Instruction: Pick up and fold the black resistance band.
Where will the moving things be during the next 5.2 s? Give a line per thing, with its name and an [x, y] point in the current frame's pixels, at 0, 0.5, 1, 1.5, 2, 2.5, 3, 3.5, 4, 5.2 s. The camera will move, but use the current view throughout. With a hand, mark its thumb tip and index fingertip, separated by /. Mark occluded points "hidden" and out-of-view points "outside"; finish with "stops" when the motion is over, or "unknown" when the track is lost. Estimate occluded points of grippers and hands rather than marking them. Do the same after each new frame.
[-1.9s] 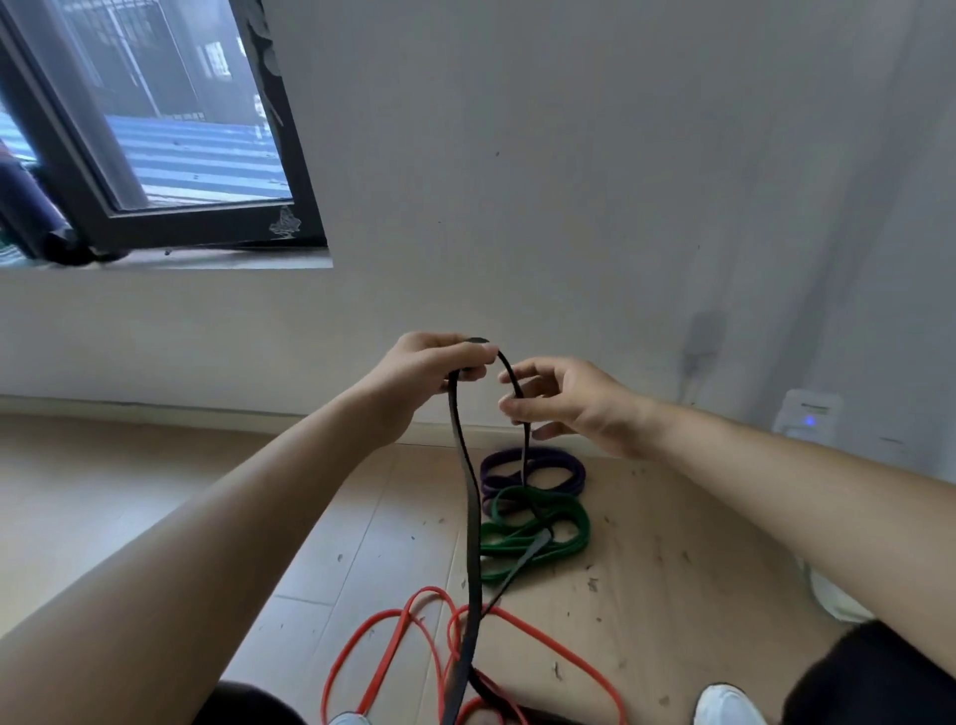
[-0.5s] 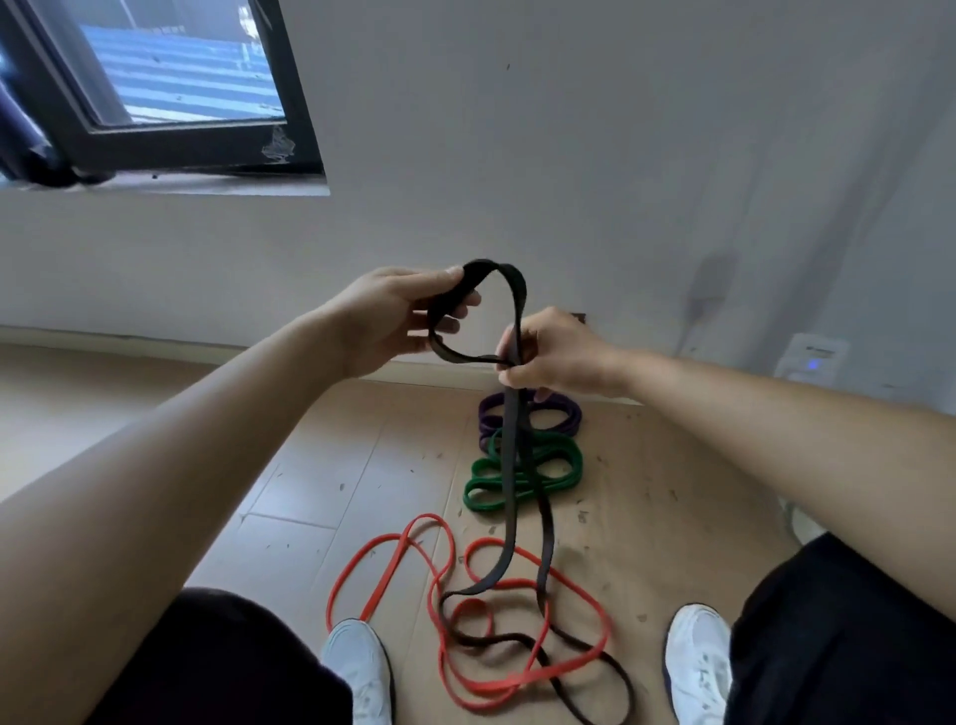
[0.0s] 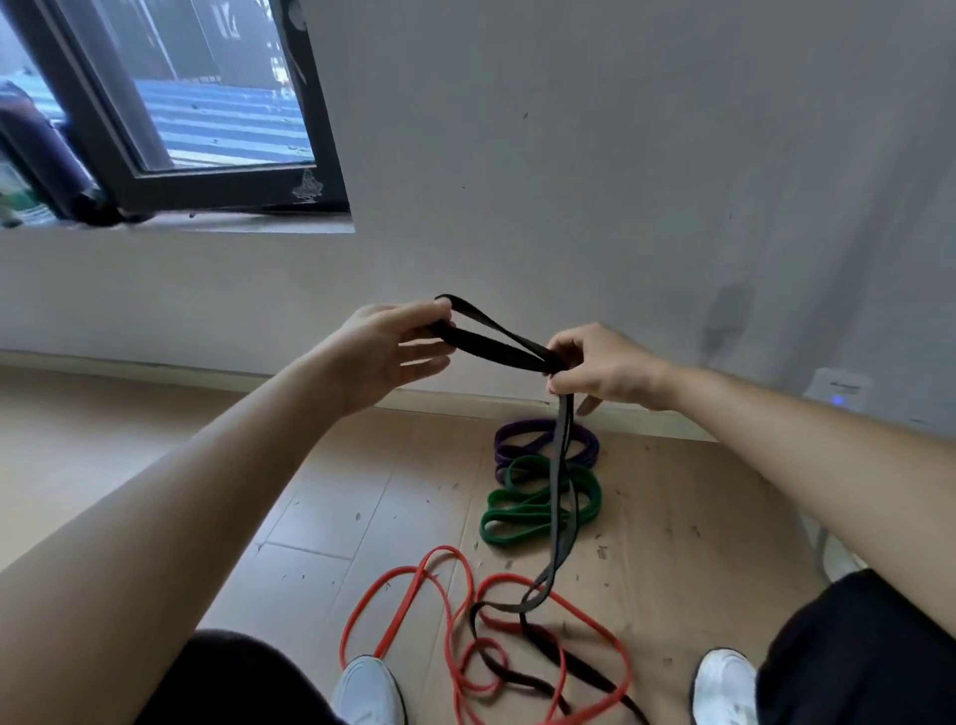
black resistance band: [563, 433] [567, 431] [452, 390] [510, 385] [552, 438] [552, 457] [563, 461] [542, 243] [539, 330] [544, 396]
left hand: [446, 304]/[454, 323] [405, 264]/[436, 278] [418, 256]/[450, 262] [323, 205]/[352, 213] [363, 396]/[372, 371] [530, 378]/[525, 371] [505, 270]/[519, 275] [434, 301]/[445, 308] [527, 350]/[528, 355] [515, 326]/[519, 331]
right hand: [550, 388]/[545, 377] [521, 401]/[558, 389] [517, 353]/[502, 337] [516, 436]/[519, 427] [526, 379]/[525, 375] [550, 382]/[535, 352] [547, 434]/[542, 432] [571, 293]/[569, 305] [548, 355]/[554, 361] [529, 383]/[529, 362]

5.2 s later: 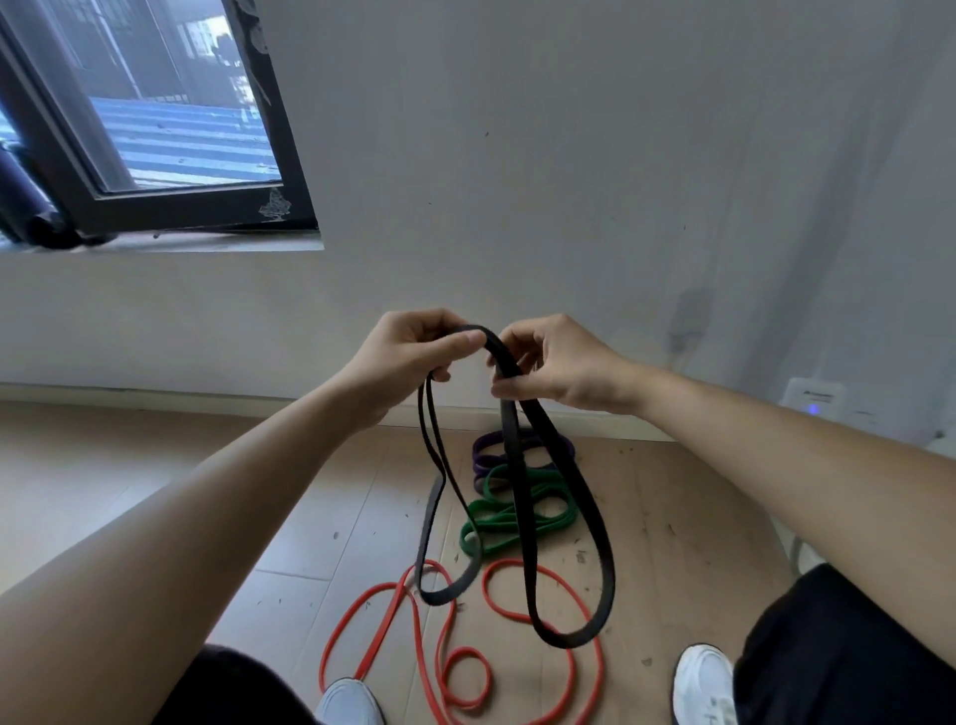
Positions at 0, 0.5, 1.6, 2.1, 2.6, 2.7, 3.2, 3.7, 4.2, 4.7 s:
black resistance band: [508, 404] [440, 393] [508, 377] [495, 436] [508, 394] [469, 394] [442, 393] [427, 412] [411, 395] [413, 405]
left hand: [477, 337]/[481, 341] [411, 280]/[412, 294] [456, 313]/[460, 321] [467, 365]/[460, 351] [459, 292]/[460, 300] [424, 265]/[425, 273] [425, 281]/[425, 291] [372, 258]/[375, 269] [349, 276]/[350, 289] [349, 277]/[350, 285]
right hand: [493, 392]/[493, 372] [539, 434]/[542, 427] [533, 407]/[509, 377] [485, 378]/[485, 369] [531, 430]/[525, 415] [557, 439]/[547, 435] [457, 393]/[457, 388] [485, 444]/[476, 446] [522, 381]/[523, 361] [536, 367]/[540, 346]

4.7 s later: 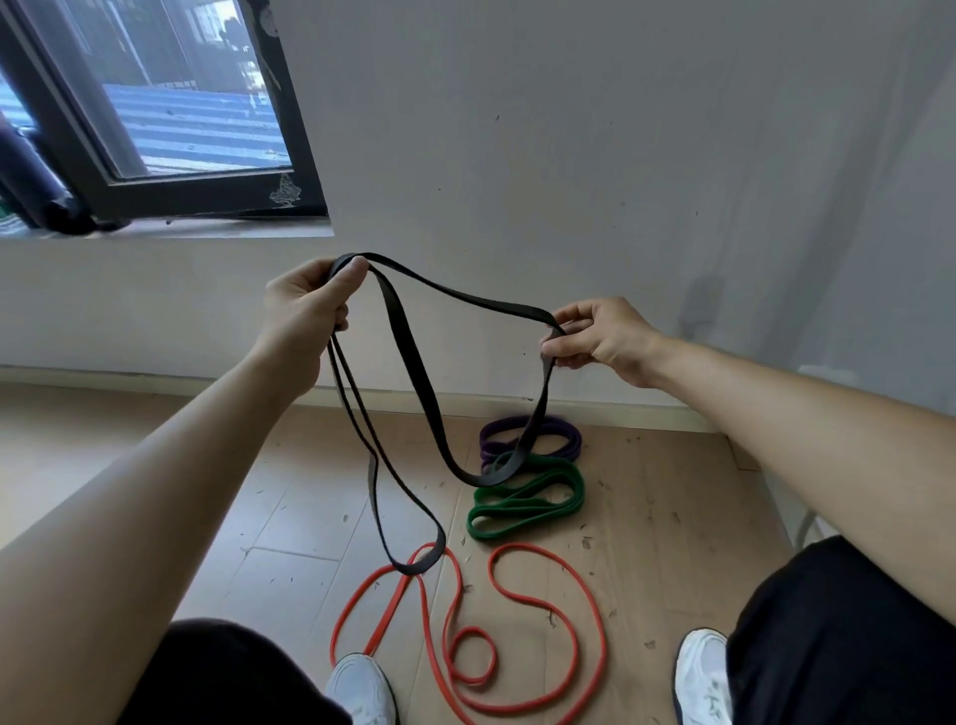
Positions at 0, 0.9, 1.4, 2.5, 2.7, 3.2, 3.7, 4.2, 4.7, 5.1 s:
black resistance band: [423, 389] [458, 374] [471, 385] [556, 357] [467, 370] [506, 394] [490, 363] [509, 368] [542, 430] [507, 428]
left hand: [361, 261]/[362, 269] [392, 276]/[391, 284] [407, 264]/[404, 278] [468, 343]/[469, 323] [476, 291]/[473, 278] [481, 248]/[482, 241] [433, 223]/[440, 214] [399, 250]/[407, 242] [445, 402]/[451, 366] [521, 393]/[509, 388]
right hand: [545, 353]/[549, 332] [557, 380]/[573, 381] [548, 373]/[547, 375] [527, 272]/[517, 275] [527, 334]/[520, 324] [476, 382]/[482, 380] [470, 388]/[485, 392] [510, 398]/[508, 396] [524, 389]/[512, 374] [516, 405]/[501, 358]

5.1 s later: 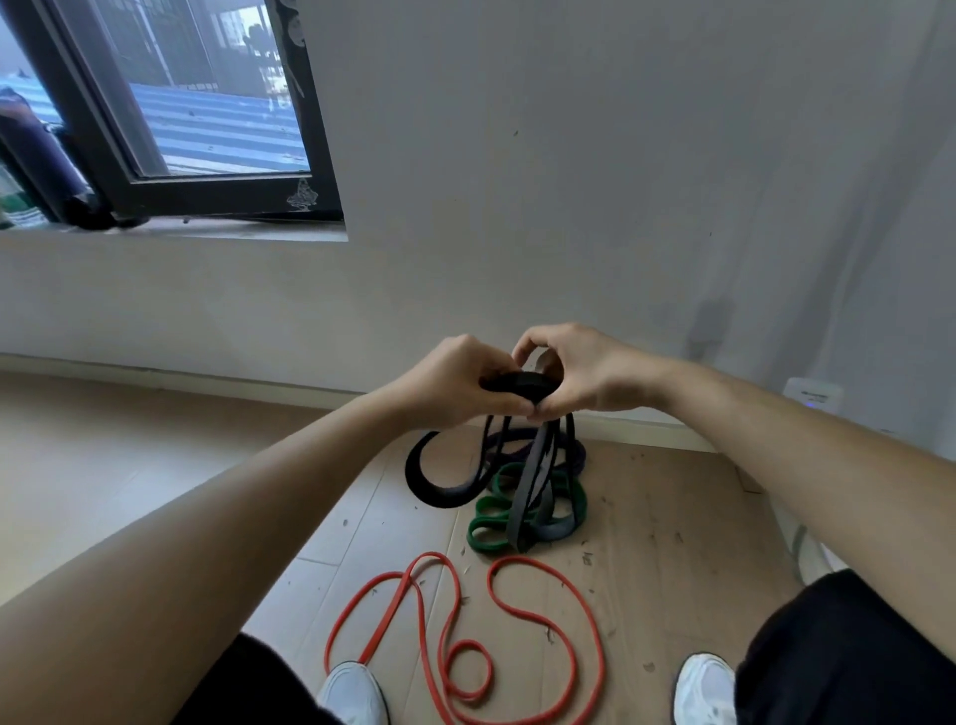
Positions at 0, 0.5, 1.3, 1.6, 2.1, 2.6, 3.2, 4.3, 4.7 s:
black resistance band: [515, 441] [509, 351] [509, 453] [517, 467] [516, 409] [496, 409] [504, 430] [635, 555] [640, 564]
left hand: [531, 407]/[519, 400] [468, 336]/[472, 334] [514, 419]/[509, 398] [518, 398]/[510, 389] [500, 334]/[499, 327] [479, 337]/[474, 330] [442, 363]/[443, 358] [584, 522]/[580, 519] [567, 578]/[572, 564]
right hand: [526, 418]/[512, 370] [519, 412]/[533, 399] [527, 417]/[517, 404] [524, 424]/[512, 383] [500, 425]/[498, 389] [465, 424]/[474, 394] [494, 458]/[486, 411] [622, 549]/[621, 513] [639, 561]/[641, 527]

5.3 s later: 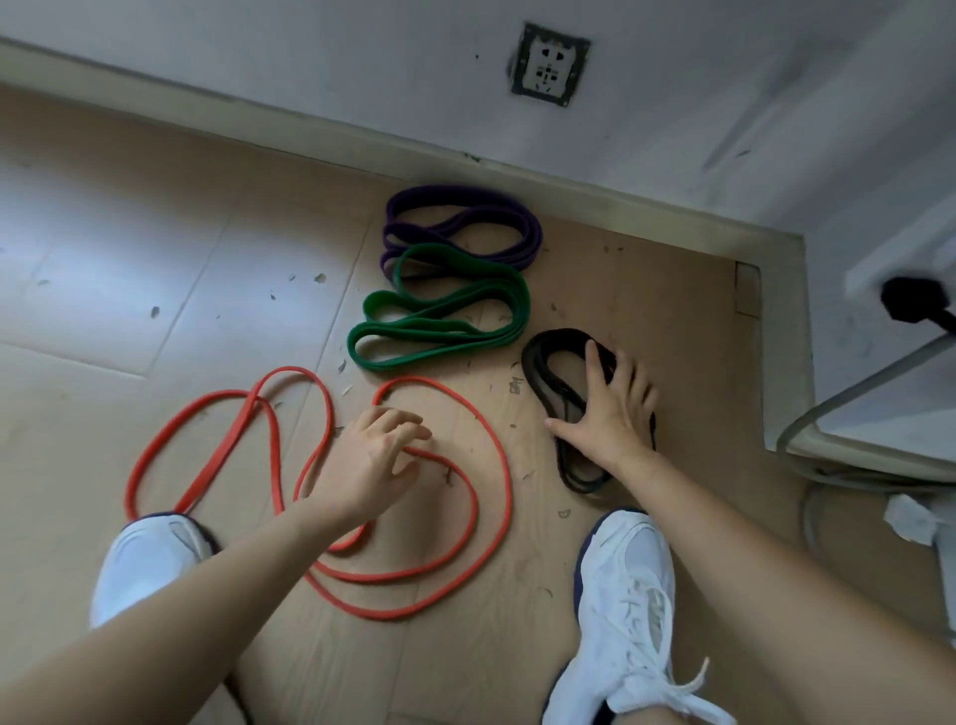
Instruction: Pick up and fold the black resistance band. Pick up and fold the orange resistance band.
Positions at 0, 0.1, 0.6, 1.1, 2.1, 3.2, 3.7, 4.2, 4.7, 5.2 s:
black resistance band: [572, 404] [591, 407] stops
orange resistance band: [306, 486] [306, 486] [333, 502] [345, 570] hidden [532, 591] hidden hidden hidden hidden
left hand: [413, 469]/[425, 442] [402, 484]/[412, 450] [338, 524]/[353, 502] [352, 461]/[341, 457] unknown
right hand: [545, 421]/[593, 346] [525, 430]/[555, 360] [462, 509]/[438, 494] [460, 600]/[439, 584] unknown

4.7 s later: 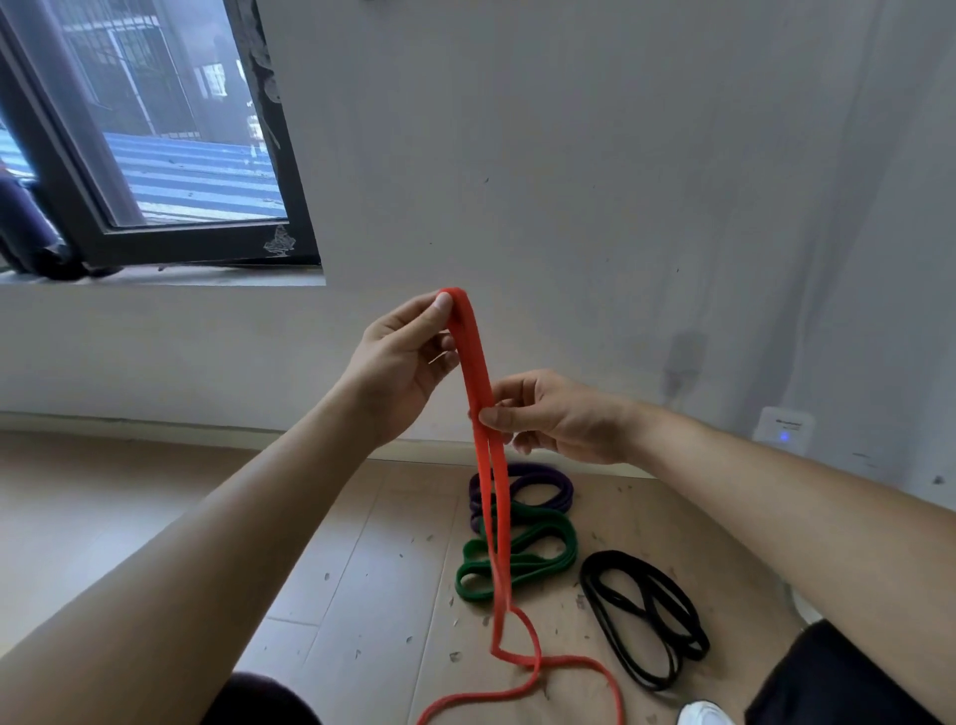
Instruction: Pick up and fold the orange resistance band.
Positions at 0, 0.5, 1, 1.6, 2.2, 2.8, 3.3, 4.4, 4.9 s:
orange resistance band: [497, 501] [548, 445] [572, 446] [569, 497] [543, 490] [560, 450] [557, 480] [572, 481] [541, 501]
left hand: [448, 304]/[466, 306] [366, 305]/[384, 305] [349, 320]/[366, 319] [430, 446]/[441, 412] [504, 383]/[511, 377] [410, 313]/[422, 305] [475, 429]/[487, 415] [489, 374]/[491, 401] [506, 374]/[503, 380]
right hand: [483, 419]/[472, 423] [507, 437]/[517, 422] [542, 423]/[544, 416] [536, 410]/[526, 408] [521, 415]/[516, 407] [537, 420]/[530, 415] [529, 390]/[525, 391] [548, 419]/[515, 403] [525, 430]/[516, 423]

